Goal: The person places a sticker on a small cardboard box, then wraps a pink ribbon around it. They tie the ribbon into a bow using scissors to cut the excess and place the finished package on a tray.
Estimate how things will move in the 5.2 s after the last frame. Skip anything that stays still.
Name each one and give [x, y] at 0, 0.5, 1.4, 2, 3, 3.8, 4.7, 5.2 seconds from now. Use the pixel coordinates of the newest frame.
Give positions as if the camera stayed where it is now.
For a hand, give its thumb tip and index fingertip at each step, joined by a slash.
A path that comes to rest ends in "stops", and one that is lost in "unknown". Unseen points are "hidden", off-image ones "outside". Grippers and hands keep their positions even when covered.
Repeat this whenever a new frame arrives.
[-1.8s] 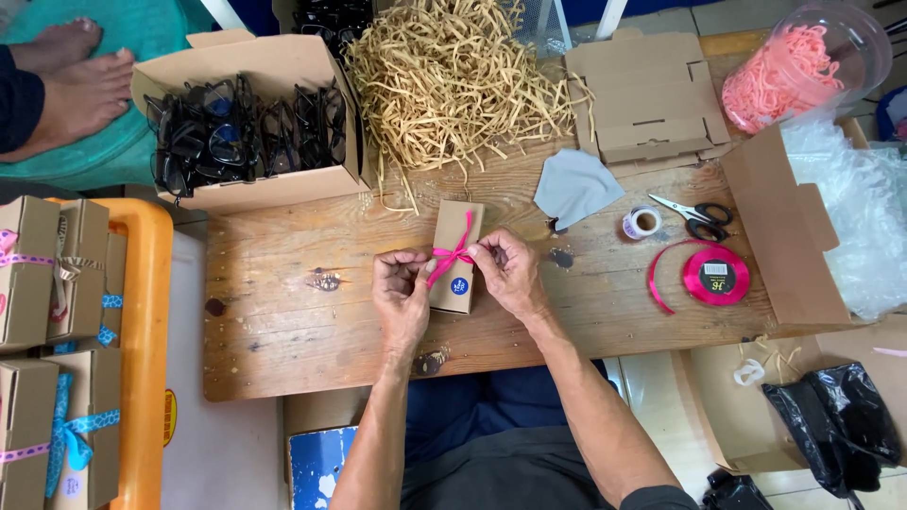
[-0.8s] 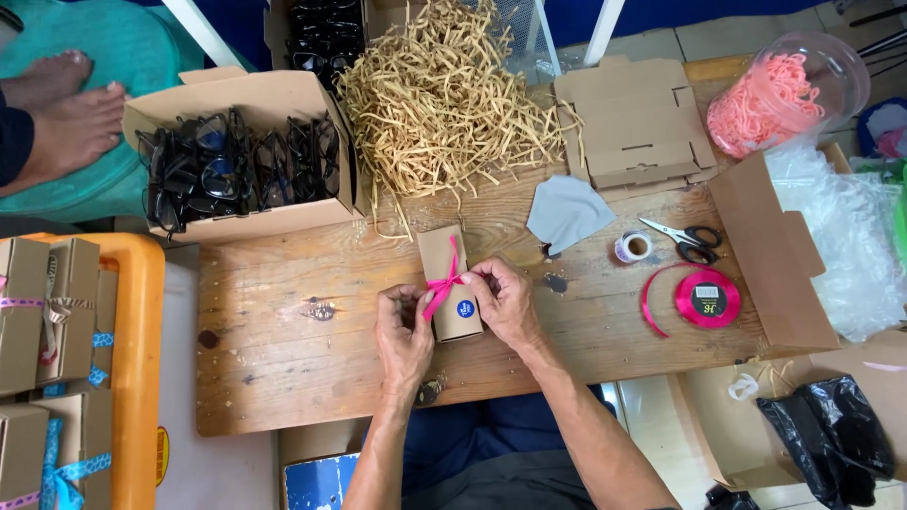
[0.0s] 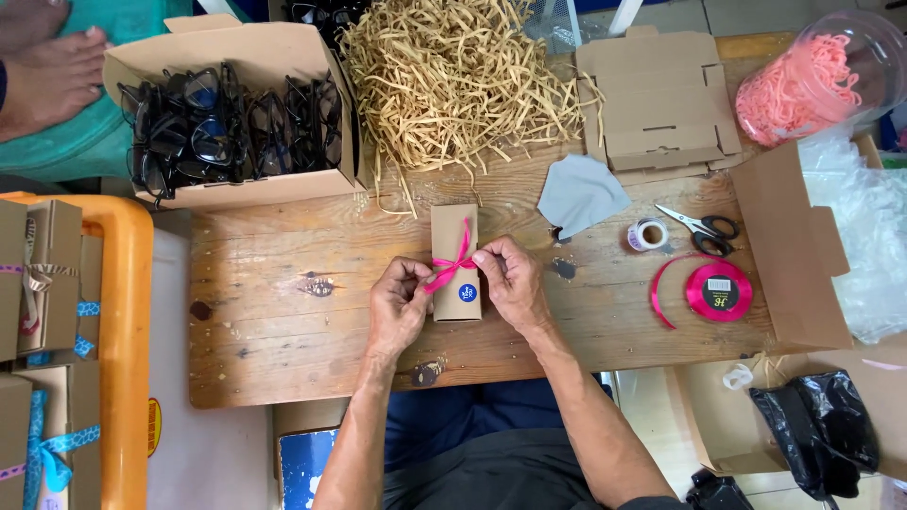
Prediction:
small cardboard box with pink ribbon bow: [456, 264] [453, 262] [453, 262] [457, 263] [457, 265] [458, 263] [464, 268] [457, 233]
left hand: [432, 278]/[430, 275] [433, 277]/[430, 273] [432, 277]/[434, 272] [434, 276]/[437, 272] [432, 279]/[438, 272] [430, 277]/[434, 270] [443, 304]/[400, 236] [432, 267]/[401, 200]
right hand: [478, 248]/[479, 260] [466, 257]/[482, 239] [480, 250]/[483, 238] [467, 252]/[471, 250] [473, 252]/[476, 254] [476, 253]/[476, 253] [516, 257]/[522, 245] [506, 229]/[505, 217]

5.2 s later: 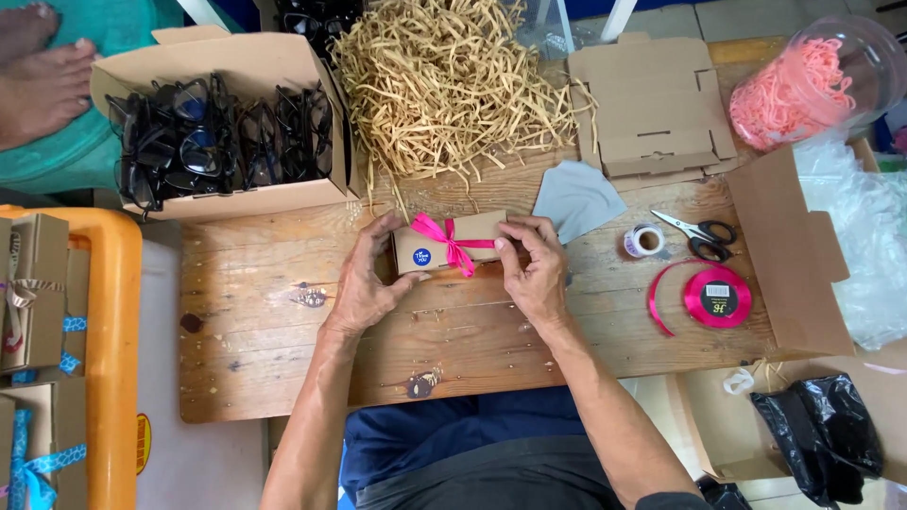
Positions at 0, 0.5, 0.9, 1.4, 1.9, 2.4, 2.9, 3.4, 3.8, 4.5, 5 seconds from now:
left hand: [426, 277]/[393, 210] [420, 266]/[405, 243] [419, 265]/[410, 249] [425, 272]/[409, 244] [422, 272]/[408, 242] [423, 272]/[403, 239] [458, 307]/[452, 239] [456, 309]/[439, 233] [455, 314]/[445, 245] [450, 311]/[443, 260] [462, 310]/[454, 257]
right hand: [500, 237]/[499, 226] [495, 245]/[498, 225] [490, 247]/[493, 223] [469, 277]/[467, 215] [449, 279]/[448, 221] [439, 274]/[440, 219] [456, 300]/[468, 249] [460, 293]/[472, 246] [481, 281]/[490, 271] [451, 249]/[447, 241] [482, 261]/[480, 245]

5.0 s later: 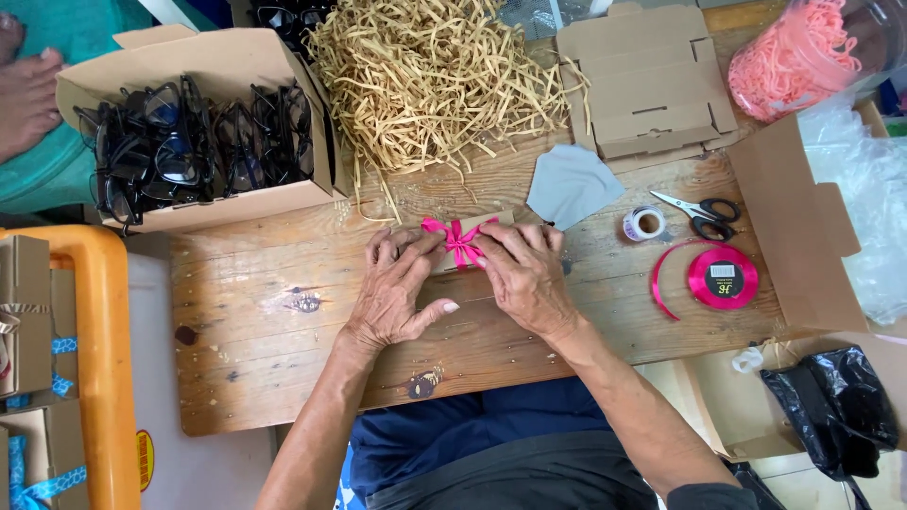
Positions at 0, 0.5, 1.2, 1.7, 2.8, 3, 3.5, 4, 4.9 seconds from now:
small cardboard box with pink ribbon bow: [458, 244] [458, 238] [459, 239] [462, 236] [465, 253] [464, 251] [463, 247] [465, 257] [460, 225]
left hand: [457, 309]/[447, 254] [460, 305]/[445, 258] [450, 275]/[442, 261] [445, 262]/[438, 256] [450, 281]/[457, 247] [448, 278]/[456, 243] [447, 276]/[455, 240] [461, 292]/[419, 223] [444, 264]/[396, 188]
right hand: [475, 257]/[473, 241] [462, 265]/[465, 242] [475, 263]/[453, 241] [473, 260]/[459, 240] [479, 275]/[463, 257] [479, 276]/[463, 256] [479, 274]/[461, 250] [486, 276]/[520, 221] [503, 239]/[509, 219]

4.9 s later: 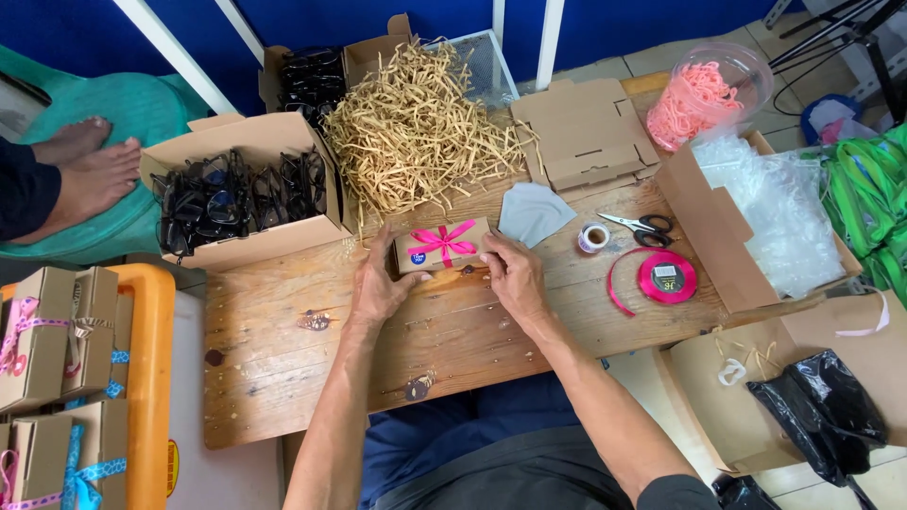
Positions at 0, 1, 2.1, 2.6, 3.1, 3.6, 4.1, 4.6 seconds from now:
left hand: [431, 278]/[390, 218] [424, 286]/[387, 233] [407, 269]/[397, 239] [416, 287]/[391, 243] [414, 287]/[391, 243] [415, 287]/[387, 241] [416, 288]/[388, 241] [409, 276]/[382, 237]

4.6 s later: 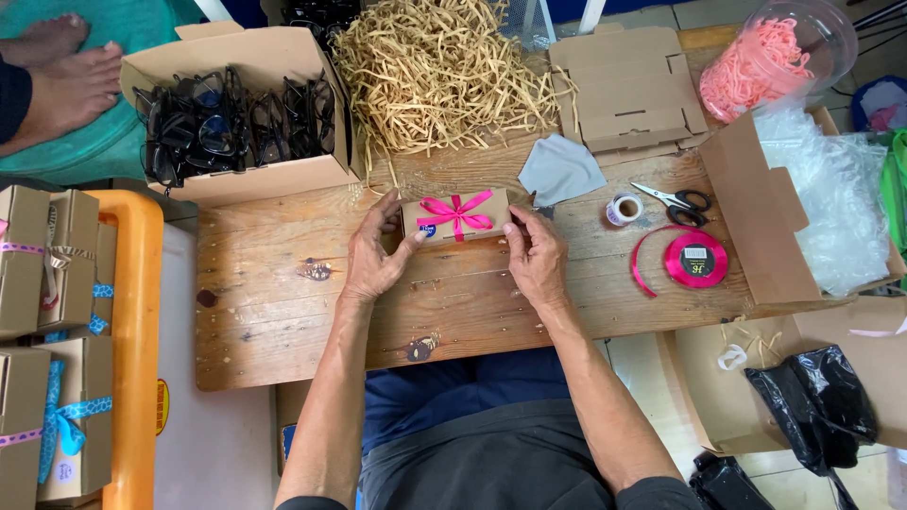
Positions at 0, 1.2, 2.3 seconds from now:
small cardboard box with pink ribbon bow: [456, 217] [461, 223] [347, 267]
left hand: [423, 235]/[397, 190] [427, 258]/[407, 203] [339, 331]/[275, 301]
right hand: [509, 222]/[509, 206] [517, 231]/[516, 216] [401, 240]/[401, 229]

